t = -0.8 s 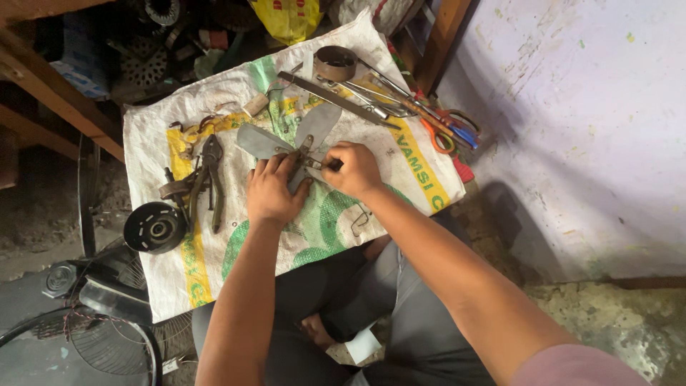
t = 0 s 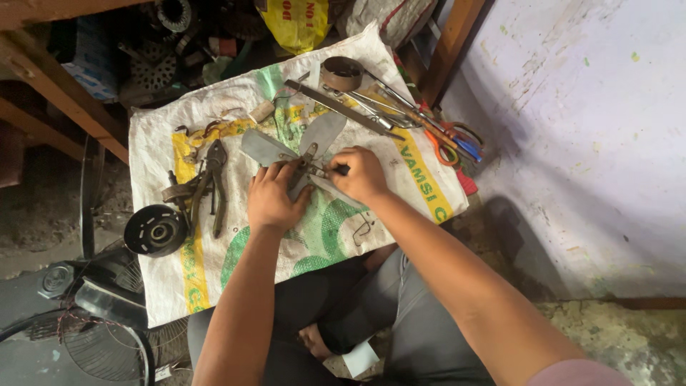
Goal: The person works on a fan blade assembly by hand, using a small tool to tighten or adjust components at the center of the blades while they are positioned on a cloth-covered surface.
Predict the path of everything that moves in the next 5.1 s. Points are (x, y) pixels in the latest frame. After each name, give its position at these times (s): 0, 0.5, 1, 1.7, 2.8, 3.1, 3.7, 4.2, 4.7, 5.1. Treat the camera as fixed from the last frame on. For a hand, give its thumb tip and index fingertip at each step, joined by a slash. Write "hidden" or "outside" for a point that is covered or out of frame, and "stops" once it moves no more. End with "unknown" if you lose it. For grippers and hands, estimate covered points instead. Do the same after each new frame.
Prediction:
grey four-blade metal fan: (307, 164) (306, 167) (305, 130) (299, 161) (303, 176) stops
small dark piece of sandpaper: (340, 169) (364, 150) (382, 137) (370, 141) (354, 145) (357, 142) (345, 150) (357, 136) (331, 150) (326, 157)
left hand: (309, 189)/(299, 160) (313, 195)/(298, 161) (297, 159)/(287, 140) (302, 183)/(278, 186) (315, 163)/(280, 146) (321, 171)/(310, 159) (322, 171)/(310, 162) (321, 168)/(314, 159) (317, 167)/(313, 157) (315, 169)/(311, 158)
right hand: (330, 175)/(332, 169) (352, 149)/(354, 146) (370, 134)/(373, 133) (367, 136)/(365, 128) (351, 144)/(354, 137) (350, 139)/(351, 134) (339, 152)/(344, 146) (350, 132)/(354, 131) (331, 149)/(333, 145) (333, 155)/(326, 150)

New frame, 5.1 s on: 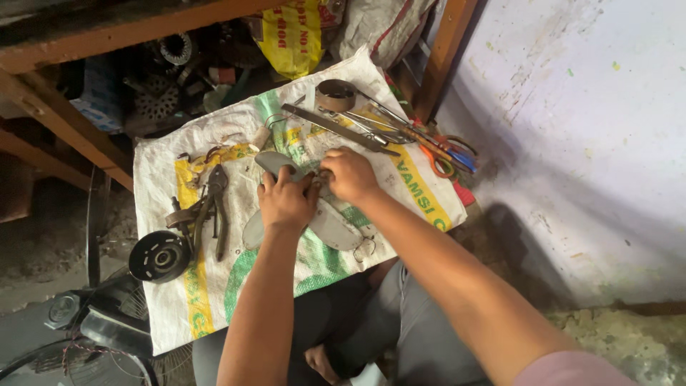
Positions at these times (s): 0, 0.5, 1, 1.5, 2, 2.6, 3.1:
small dark piece of sandpaper: (326, 175) (347, 157) (320, 174) (331, 165) (324, 175) (360, 153) (379, 136)
right hand: (332, 173)/(326, 168) (346, 167)/(336, 163) (326, 174)/(324, 170) (334, 172)/(329, 168) (328, 176)/(324, 172) (353, 153)/(353, 147) (378, 139)/(375, 129)

